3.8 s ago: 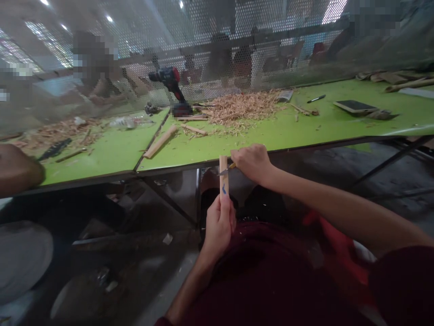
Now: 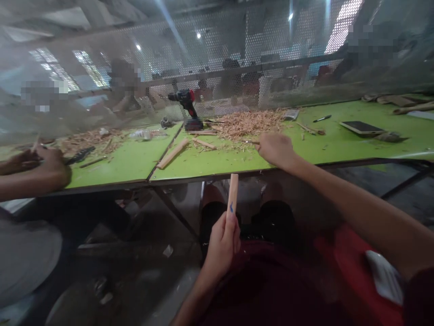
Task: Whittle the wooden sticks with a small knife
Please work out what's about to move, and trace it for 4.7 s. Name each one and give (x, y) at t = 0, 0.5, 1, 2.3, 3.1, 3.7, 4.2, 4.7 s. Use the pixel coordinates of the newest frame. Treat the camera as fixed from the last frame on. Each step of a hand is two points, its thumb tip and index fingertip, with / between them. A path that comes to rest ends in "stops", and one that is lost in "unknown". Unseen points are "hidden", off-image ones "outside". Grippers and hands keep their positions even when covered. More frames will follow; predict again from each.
wooden stick with blue mark: (232, 203) (231, 198) (227, 201) (234, 196) (236, 195) (232, 197) (206, 151) (206, 129)
small carving knife: (258, 143) (239, 176) (236, 154) (248, 172) (247, 180) (263, 132) (255, 130) (247, 146)
left hand: (238, 209)/(236, 229) (237, 206)/(236, 223) (234, 208)/(231, 227) (237, 207)/(238, 227) (240, 204)/(240, 226) (238, 204)/(236, 225) (210, 153)/(213, 172) (207, 128)/(207, 144)
right hand: (259, 143)/(258, 148) (247, 168)/(243, 172) (244, 151)/(243, 154) (251, 169)/(248, 173) (250, 174)/(249, 180) (263, 136)/(266, 143) (246, 140)/(251, 142) (249, 148)/(244, 154)

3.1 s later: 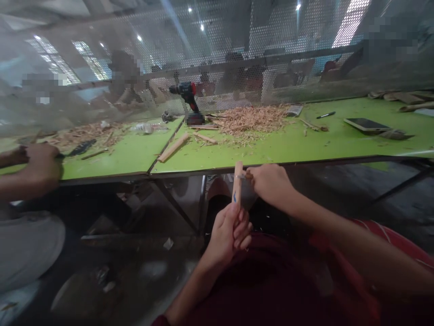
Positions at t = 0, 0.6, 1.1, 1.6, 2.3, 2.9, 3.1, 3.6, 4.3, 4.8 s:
wooden stick with blue mark: (237, 190) (233, 192) (208, 147) (208, 124) (232, 111) (242, 115) (240, 117) (239, 119) (236, 116) (236, 114)
small carving knife: (248, 177) (266, 129) (258, 127) (249, 144) (250, 130) (250, 120) stops
left hand: (241, 199)/(240, 221) (238, 199)/(235, 220) (212, 149)/(214, 168) (209, 124)/(209, 140) (236, 114)/(234, 120) (247, 123)/(241, 127) (245, 125)/(239, 128) (241, 128)/(238, 130) (239, 126)/(236, 127) (238, 125)/(234, 126)
right hand: (251, 171)/(250, 177) (266, 133)/(268, 140) (248, 137)/(253, 139) (250, 145)/(246, 151) unknown

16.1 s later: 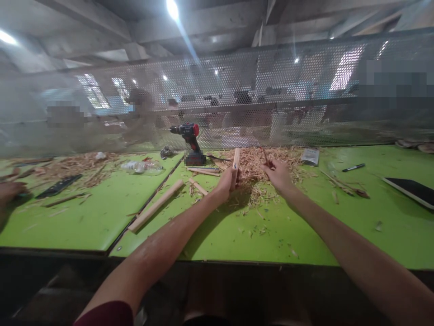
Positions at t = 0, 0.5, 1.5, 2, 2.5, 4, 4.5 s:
wooden stick with blue mark: (235, 165) (243, 163) (242, 163) (243, 165) hidden (243, 165) (244, 167)
left hand: (239, 167)/(239, 172) (249, 171)/(243, 174) stops

